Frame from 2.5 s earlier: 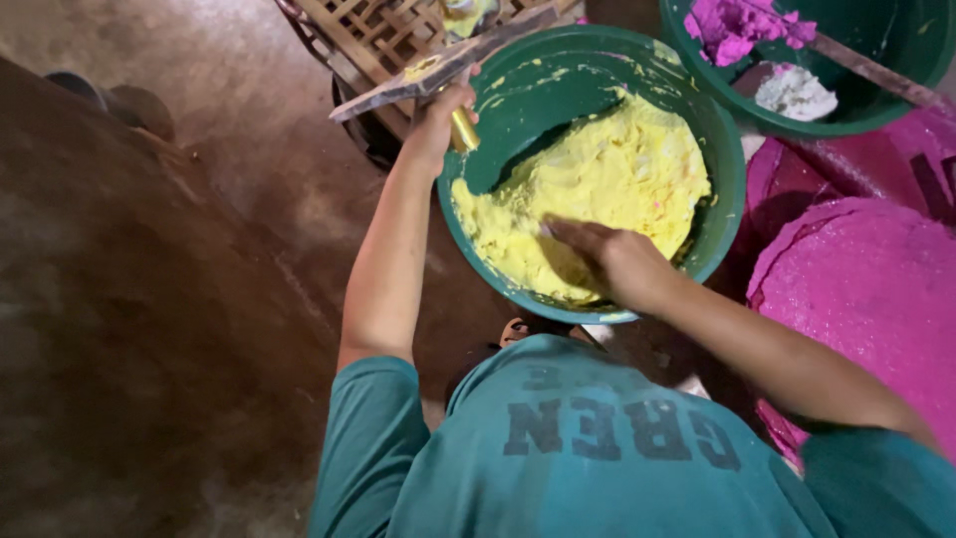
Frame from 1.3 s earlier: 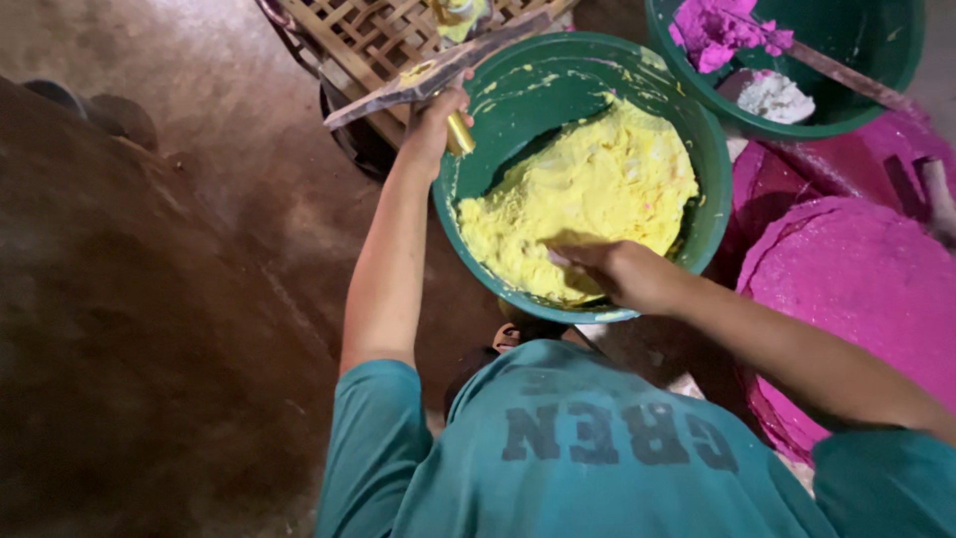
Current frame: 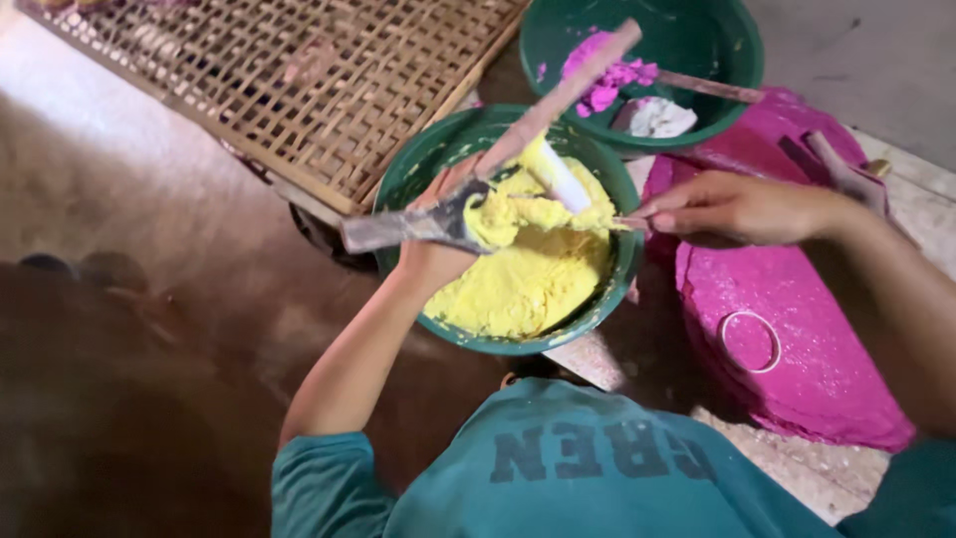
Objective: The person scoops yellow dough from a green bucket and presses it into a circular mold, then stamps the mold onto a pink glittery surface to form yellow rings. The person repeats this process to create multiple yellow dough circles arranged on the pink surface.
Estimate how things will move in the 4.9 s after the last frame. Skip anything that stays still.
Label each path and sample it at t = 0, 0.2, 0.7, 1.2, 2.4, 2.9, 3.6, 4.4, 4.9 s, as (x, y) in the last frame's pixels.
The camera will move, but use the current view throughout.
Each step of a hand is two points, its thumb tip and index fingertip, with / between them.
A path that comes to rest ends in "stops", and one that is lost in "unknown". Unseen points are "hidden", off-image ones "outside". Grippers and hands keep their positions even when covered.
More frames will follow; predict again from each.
wooden press base with brass barrel: (466, 220) (510, 220) (462, 202) (469, 190) (459, 229) (449, 191) (464, 212) (790, 313) (888, 300)
wooden press handle with white plunger: (530, 134) (567, 153) (491, 102) (481, 94) (511, 154) (450, 97) (524, 103) (933, 337) outside
wooden spatula with yellow dough: (600, 223) (562, 222) (523, 195) (539, 237) (544, 238) (527, 263) (560, 252) (552, 214) (552, 214)
thin white ring mold: (748, 342) (748, 342) (748, 342) (748, 342) (748, 342) (748, 342) (748, 342) (740, 324) (736, 316)
left hand: (499, 220)/(488, 163) (533, 241)/(526, 187) (492, 200)/(463, 149) (499, 191)/(450, 130) (486, 238)/(470, 196) (477, 197)/(461, 153) (506, 242)/(509, 225) (849, 383)/(875, 334) (747, 310)/(752, 256)
right hand: (655, 223)/(625, 222) (610, 235)/(585, 229) (586, 257)/(568, 210) (573, 272)/(561, 233) (619, 263)/(607, 240) (563, 292)/(549, 261) (605, 258)/(606, 209) (928, 376)/(953, 338) outside/(926, 348)

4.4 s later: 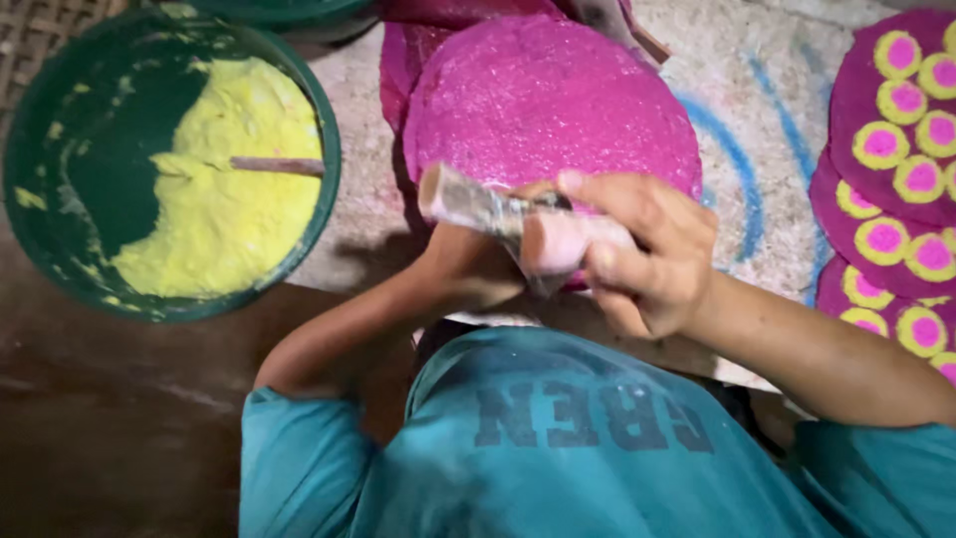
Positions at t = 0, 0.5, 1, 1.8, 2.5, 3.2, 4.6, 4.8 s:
wooden press base with brass barrel: (508, 221) (625, 157) (693, 131) (546, 187) (536, 168) (684, 166) (563, 145) (526, 133)
wooden press handle with white plunger: (575, 239) (719, 153) (793, 148) (595, 155) (577, 148) (751, 162) (602, 115) (555, 97)
thin white ring mold: (497, 234) (510, 212) (527, 192) (534, 197) (534, 197) (534, 193) hidden (519, 146)
left hand: (574, 276)/(584, 219) (519, 204)/(507, 145) (527, 228)/(533, 220) (436, 58)/(467, 70) (431, 40)/(464, 59) (542, 212)/(527, 121) (441, 11)/(492, 28) outside/(442, 25)
right hand: (588, 278)/(581, 242) (724, 259)/(669, 193) (763, 238)/(724, 169) (648, 186)/(630, 248) (612, 178)/(611, 200) (796, 194)/(730, 219) (645, 135)/(629, 196) (596, 119)/(612, 179)

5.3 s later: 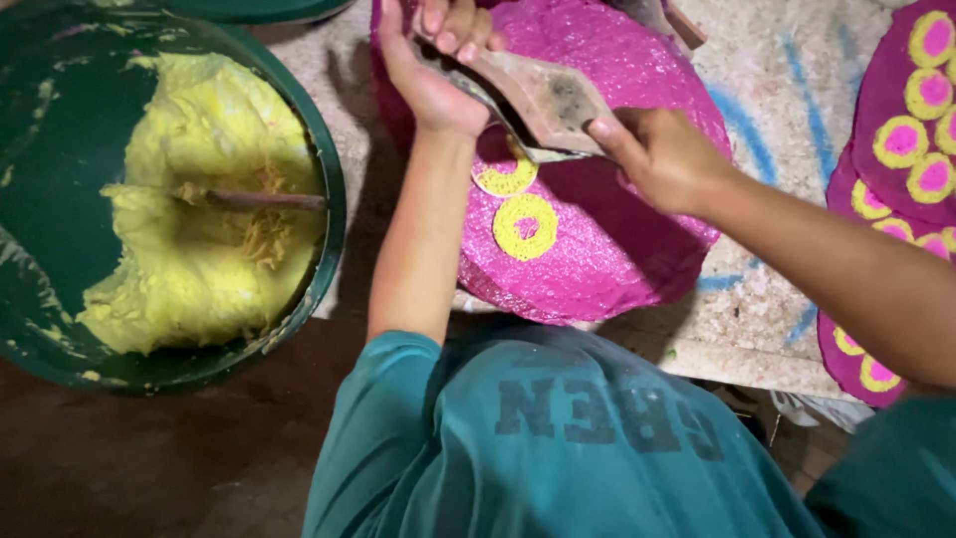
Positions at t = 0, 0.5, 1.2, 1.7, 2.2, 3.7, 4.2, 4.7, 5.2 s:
wooden press base with brass barrel: (520, 134) (523, 147) (782, 174) (668, 271) (561, 451) outside outside (18, 369) (119, 288)
wooden press handle with white plunger: (556, 102) (554, 119) (839, 167) (705, 267) (662, 526) outside outside outside (97, 169)
wooden spatula with yellow dough: (246, 199) (246, 199) (246, 199) (246, 199) (246, 199) (186, 196) (229, 309) (277, 281) (232, 269)
thin white ring mold: (503, 163) (503, 163) (509, 167) (545, 90) stops
left hand: outside/(431, 33) (400, 28)/(435, 62) (503, 208)/(513, 111) (647, 327)/(725, 236) (579, 458)/(592, 436) (10, 314)/outside (47, 306)/(1, 303) (49, 326)/outside (166, 284)/(117, 239)
right hand: (596, 125)/(605, 145) (603, 133)/(623, 170) (846, 251)/(746, 238) (728, 348)/(749, 300) outside/(717, 474) (252, 206)/(190, 198) (247, 332)/(172, 328) (277, 318)/(238, 299) (295, 348)/(225, 303)

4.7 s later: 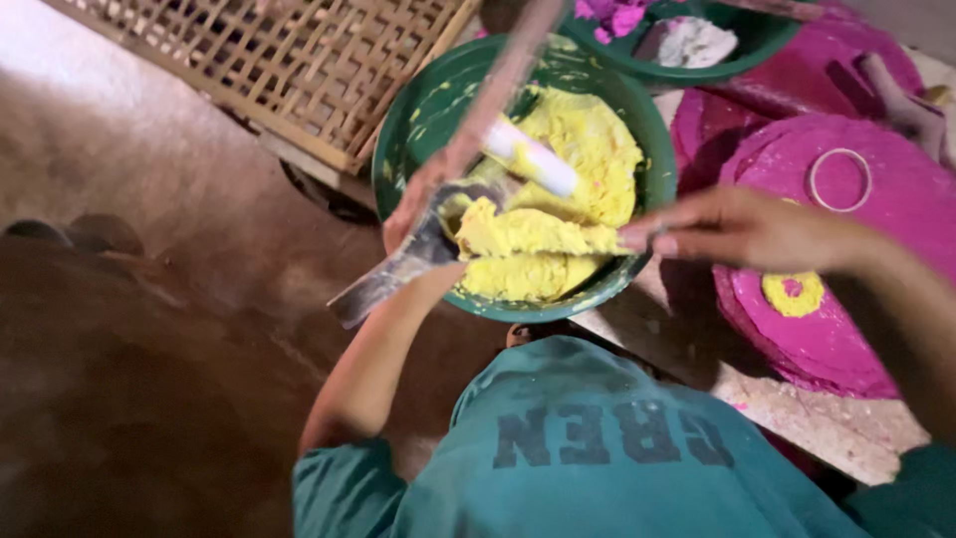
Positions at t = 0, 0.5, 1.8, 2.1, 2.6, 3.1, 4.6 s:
wooden press base with brass barrel: (456, 224) (473, 213) (428, 182) (362, 139) (703, 302) (932, 362) outside
wooden press handle with white plunger: (481, 123) (510, 133) (415, 77) (359, 22) outside outside outside
wooden spatula with yellow dough: (586, 242) (563, 222) (506, 220) (506, 243) stops
thin white ring mold: (839, 181) (839, 181) (839, 181) (839, 181) (839, 181) (839, 181) (839, 202)
round glittery pink mat: (844, 254) (844, 254) (844, 254) (844, 254) (844, 254) (844, 254) (911, 208)
left hand: (480, 207)/(456, 156) (497, 222)/(493, 180) (457, 174)/(403, 119) (415, 159)/(394, 127) (748, 352)/(756, 302) outside (795, 254)/(807, 229)
right hand: (649, 243)/(610, 228) (674, 260)/(636, 216) (548, 250)/(531, 214) (553, 264)/(522, 239) outside outside outside

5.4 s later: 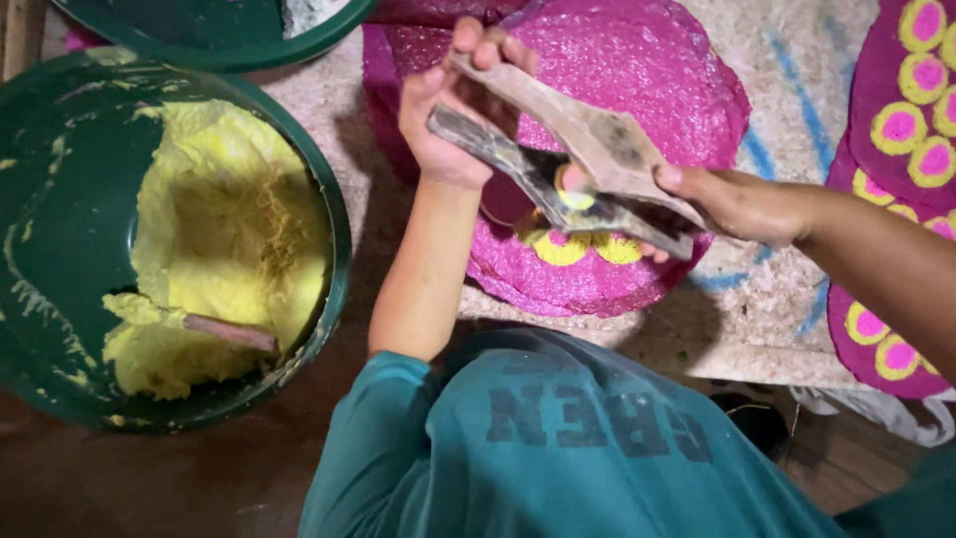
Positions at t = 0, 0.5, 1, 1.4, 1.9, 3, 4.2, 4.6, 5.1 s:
wooden press base with brass barrel: (556, 187) (533, 182) (502, 161) (590, 155) (758, 178) (673, 184) (498, 153) (563, 168) (779, 217)
wooden press handle with white plunger: (609, 146) (563, 147) (538, 137) (642, 132) (832, 190) (731, 182) (524, 128) (596, 149) (830, 206)
thin white ring mold: (506, 194) (506, 194) (506, 194) (506, 194) (513, 173) stops
round glittery pink mat: (600, 155) (600, 155) (600, 155) (600, 155) (600, 155) (604, 168) (568, 169) stops
left hand: (429, 73)/(460, 52) (398, 74)/(425, 70) (377, 34)/(407, 46) (488, 74)/(523, 60) (513, 221)/(512, 129) (507, 182)/(479, 127) (354, 42)/(401, 68) (418, 77)/(480, 82) (514, 222)/(520, 135)
right hand: (670, 169)/(633, 227) (605, 169)/(616, 225) (580, 170)/(575, 189) (700, 154)/(683, 187) (868, 251)/(753, 215) (771, 234)/(685, 247) (562, 151)/(575, 163) (643, 161)/(643, 182) (843, 284)/(749, 275)

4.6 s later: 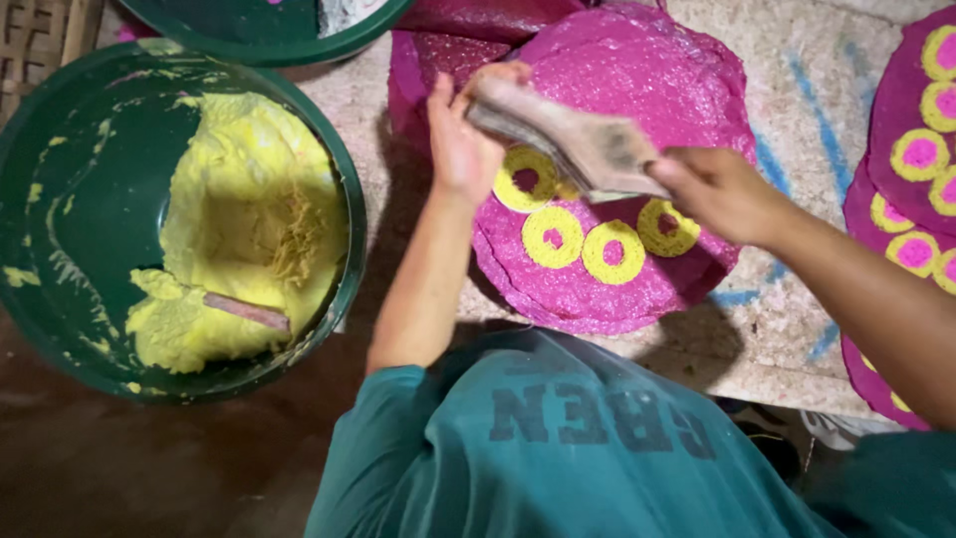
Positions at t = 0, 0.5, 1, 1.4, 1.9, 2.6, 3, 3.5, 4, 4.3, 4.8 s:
wooden press base with brass barrel: (580, 167) (796, 226) (754, 278) (649, 536) outside outside outside outside (24, 446) (93, 409) (108, 398)
wooden press handle with white plunger: (612, 149) (848, 216) (801, 269) outside (492, 531) outside outside outside outside (79, 316) (86, 308)
wooden spatula with yellow dough: (236, 308) (236, 308) (236, 308) (236, 308) (236, 308) (204, 307) (199, 339) (169, 362) (167, 327) (143, 376) (109, 392)
thin white ring mold: (526, 178) (527, 177) (538, 124) stops
left hand: (444, 73)/(502, 80) (529, 219)/(539, 135) (682, 295)/(702, 246) outside/(668, 523) outside/(314, 529) (3, 400)/outside outside outside (76, 422)/outside (153, 395)/(69, 359) (149, 398)/(68, 365)
right hand: (659, 163)/(659, 186) (859, 295)/(764, 284) (795, 371)/(768, 361) outside/(737, 492) (546, 484)/(537, 443) (209, 337)/(205, 318) (200, 370)/(173, 367) (179, 399)/(154, 387) (138, 383)/(131, 356) (129, 430)/(115, 417) (90, 483)/(43, 462)

